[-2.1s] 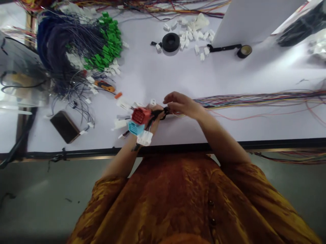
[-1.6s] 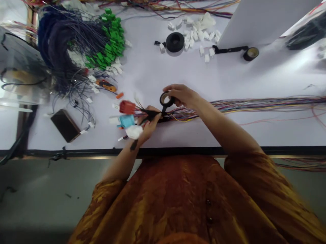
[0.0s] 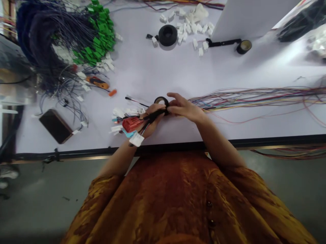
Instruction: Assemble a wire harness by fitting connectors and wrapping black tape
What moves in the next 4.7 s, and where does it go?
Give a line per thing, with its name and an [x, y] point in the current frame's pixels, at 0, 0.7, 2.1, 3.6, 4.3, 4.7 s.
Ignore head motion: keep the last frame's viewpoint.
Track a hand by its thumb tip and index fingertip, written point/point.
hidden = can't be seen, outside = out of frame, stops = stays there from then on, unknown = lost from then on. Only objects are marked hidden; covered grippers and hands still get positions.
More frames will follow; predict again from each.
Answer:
multicolored wire harness with connectors: hidden [163, 109] [164, 113] [163, 116] [163, 113] [154, 108]
black tape roll with tan core: hidden [172, 98] [168, 104] [158, 96] stops
right hand: [164, 109]/[163, 96] [173, 91]/[173, 91] [168, 102]/[166, 97] [167, 118]/[170, 115] [183, 112]/[184, 110] [247, 98]/[250, 100]

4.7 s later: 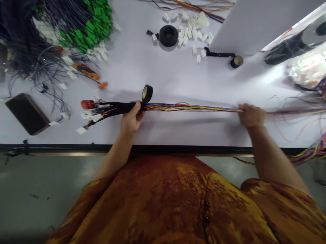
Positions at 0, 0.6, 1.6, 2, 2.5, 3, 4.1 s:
black tape roll with tan core: [147, 94] [147, 94] [147, 94] [147, 94] [147, 94] [147, 94] [151, 100]
right hand: [234, 108]/[236, 111] [216, 106]/[210, 106] [195, 107]/[193, 112] [192, 110]/[191, 112] [190, 110]/[192, 113] [172, 114]/[174, 101] [145, 100]/[144, 97]

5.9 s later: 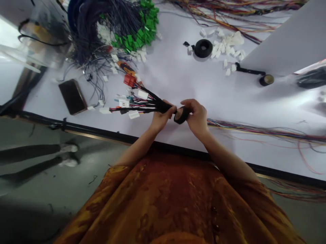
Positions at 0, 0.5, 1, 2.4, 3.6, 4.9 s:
multicolored wire harness with connectors: [172, 110] [183, 118] [183, 117] [186, 122] [181, 116] [182, 115]
black tape roll with tan core: [181, 115] [175, 124] hidden [180, 125] [174, 98] [186, 107]
left hand: [176, 106]/[172, 110] [180, 111]/[176, 112] [182, 112]/[179, 111] [183, 115]/[177, 118] [177, 116]/[173, 114] [177, 110]/[171, 112]
right hand: [179, 110]/[179, 107] [177, 123]/[183, 118] [181, 113]/[179, 108] [210, 102]/[204, 115] [174, 101]/[170, 102] [185, 114]/[181, 112]

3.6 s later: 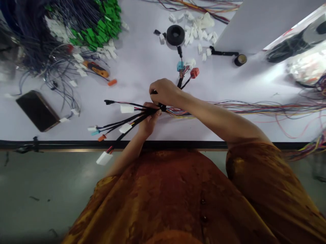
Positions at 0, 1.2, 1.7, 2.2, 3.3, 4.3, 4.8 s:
multicolored wire harness with connectors: [165, 109] [165, 108] [158, 112] [166, 113] [169, 117] [172, 120] [169, 124]
black tape roll with tan core: [154, 92] [169, 100] [162, 105] [158, 109] [164, 109] [173, 116] [178, 119]
left hand: [161, 110]/[157, 109] [158, 104]/[153, 108] [164, 111]/[153, 111] [157, 104]/[157, 108] [163, 117]/[162, 116] [168, 122]/[172, 115] [167, 110]/[167, 113]
right hand: [155, 95]/[151, 97] [169, 107]/[165, 105] [160, 108]/[157, 105] [165, 111]/[159, 107] [164, 111]/[160, 109] [170, 123]/[172, 120] [177, 122]/[171, 119]

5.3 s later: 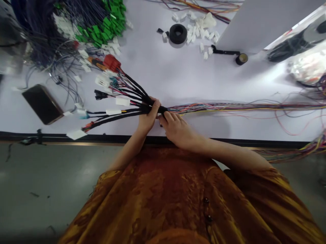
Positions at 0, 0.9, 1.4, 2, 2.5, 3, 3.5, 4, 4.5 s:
multicolored wire harness with connectors: [165, 110] [168, 114] [167, 110] [172, 111] [173, 111] [165, 106] [172, 113] [173, 112] [179, 113]
black tape roll with tan core: [162, 121] [169, 102] [169, 122] [175, 99] [181, 108] [179, 117] [197, 85] stops
small black tape roll with yellowish core: [241, 59] [241, 59] [241, 59] [241, 59] [241, 59] [241, 59] [241, 59] [222, 78] [184, 120]
left hand: [161, 101]/[157, 104] [163, 104]/[160, 108] [161, 99]/[158, 106] [174, 106]/[169, 107] [178, 111]/[173, 109] [172, 105]/[168, 105] [166, 110]/[162, 107] [172, 119]/[172, 113] [175, 108]/[177, 100]
right hand: [166, 123]/[159, 119] [165, 108]/[166, 106] [167, 130]/[166, 119] [171, 111]/[178, 84] [180, 115]/[179, 114] [176, 99]/[175, 101] [227, 67]/[227, 61] [222, 79]/[220, 86] [183, 121]/[182, 124]

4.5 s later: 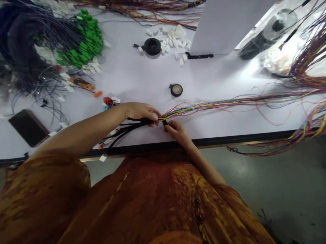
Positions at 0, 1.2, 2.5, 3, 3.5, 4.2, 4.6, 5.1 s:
multicolored wire harness with connectors: [160, 119] [159, 115] [171, 118] [176, 121] [179, 120] [178, 115] [193, 118] [192, 117]
small black tape roll with yellowish core: [166, 125] [164, 124] [169, 110] [174, 111] [179, 112] [186, 114] [189, 115] [194, 109]
left hand: [155, 115]/[156, 107] [159, 122]/[157, 120] [167, 124]/[167, 124] [175, 124]/[165, 128] [174, 129]/[173, 127] [178, 123]/[180, 122] [192, 121]/[185, 128] [187, 123]/[187, 124]
right hand: [165, 126]/[165, 129] [164, 128]/[163, 130] [180, 122]/[177, 121] unknown

